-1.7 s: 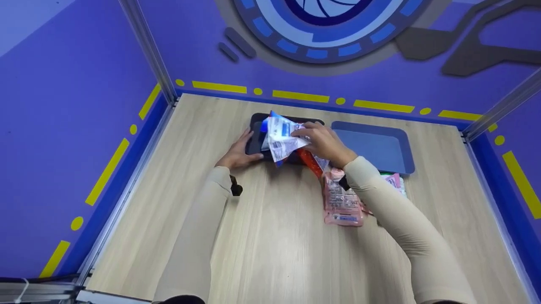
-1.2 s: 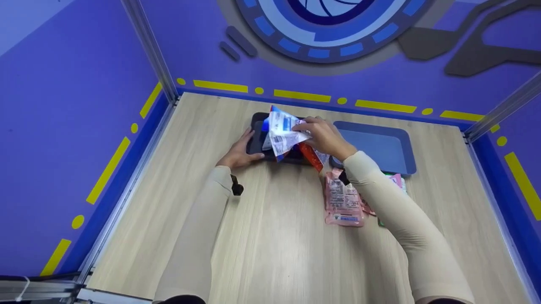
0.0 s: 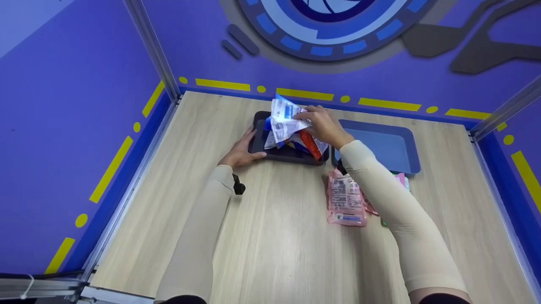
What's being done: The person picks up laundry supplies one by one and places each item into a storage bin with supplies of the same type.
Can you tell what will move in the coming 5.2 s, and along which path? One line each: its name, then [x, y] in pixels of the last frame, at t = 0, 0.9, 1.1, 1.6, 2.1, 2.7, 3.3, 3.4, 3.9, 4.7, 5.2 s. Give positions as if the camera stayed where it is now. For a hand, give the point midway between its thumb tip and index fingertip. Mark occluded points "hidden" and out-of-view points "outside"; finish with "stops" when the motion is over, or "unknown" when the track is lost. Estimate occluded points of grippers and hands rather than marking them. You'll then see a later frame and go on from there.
right hand: [300, 127] [296, 126] [296, 127] [293, 129] [293, 130] [292, 134] stops

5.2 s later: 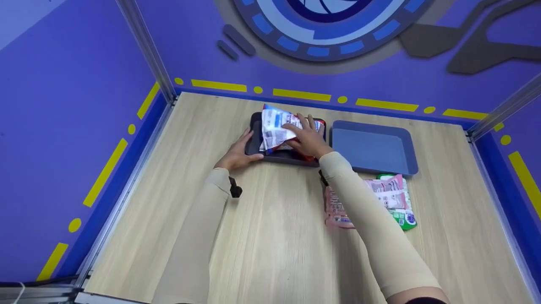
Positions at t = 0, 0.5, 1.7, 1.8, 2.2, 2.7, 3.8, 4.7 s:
light pink detergent pouch: [336, 208] [336, 208] [336, 208] [336, 208] [336, 208] [336, 208] [347, 202] [346, 201]

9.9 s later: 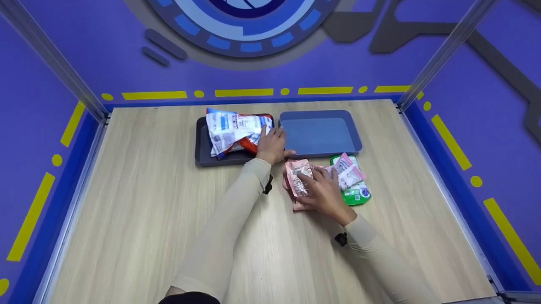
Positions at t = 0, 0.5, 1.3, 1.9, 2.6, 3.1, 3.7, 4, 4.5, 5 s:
light pink detergent pouch: [302, 184] [303, 183] [303, 181] [303, 178] [307, 170] [310, 164] [314, 157] [316, 154] [321, 145] [327, 138]
right hand: [300, 189] [301, 188] [302, 186] [302, 183] [305, 175] [308, 170] [312, 163] [314, 161] [318, 153] [324, 144]

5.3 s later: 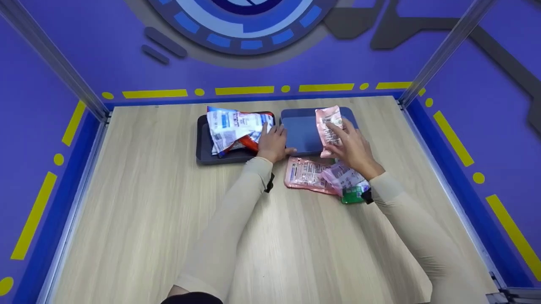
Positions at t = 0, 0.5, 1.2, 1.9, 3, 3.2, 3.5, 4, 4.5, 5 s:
light pink detergent pouch: [330, 132] [333, 127] [338, 120] [340, 122] [335, 121] [336, 122] [335, 124] [333, 126] stops
right hand: [328, 138] [331, 133] [337, 127] [339, 128] [335, 127] [335, 129] [336, 131] [334, 133] [335, 136] [335, 138]

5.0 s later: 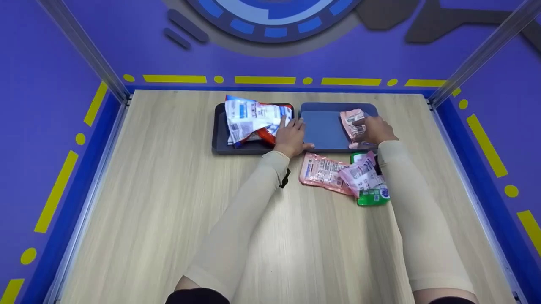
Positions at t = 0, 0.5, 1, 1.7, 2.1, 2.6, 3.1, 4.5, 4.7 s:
right hand: [356, 136] [355, 137] [354, 137] [356, 136] [358, 136] [357, 136] [356, 141] [357, 163] [357, 168]

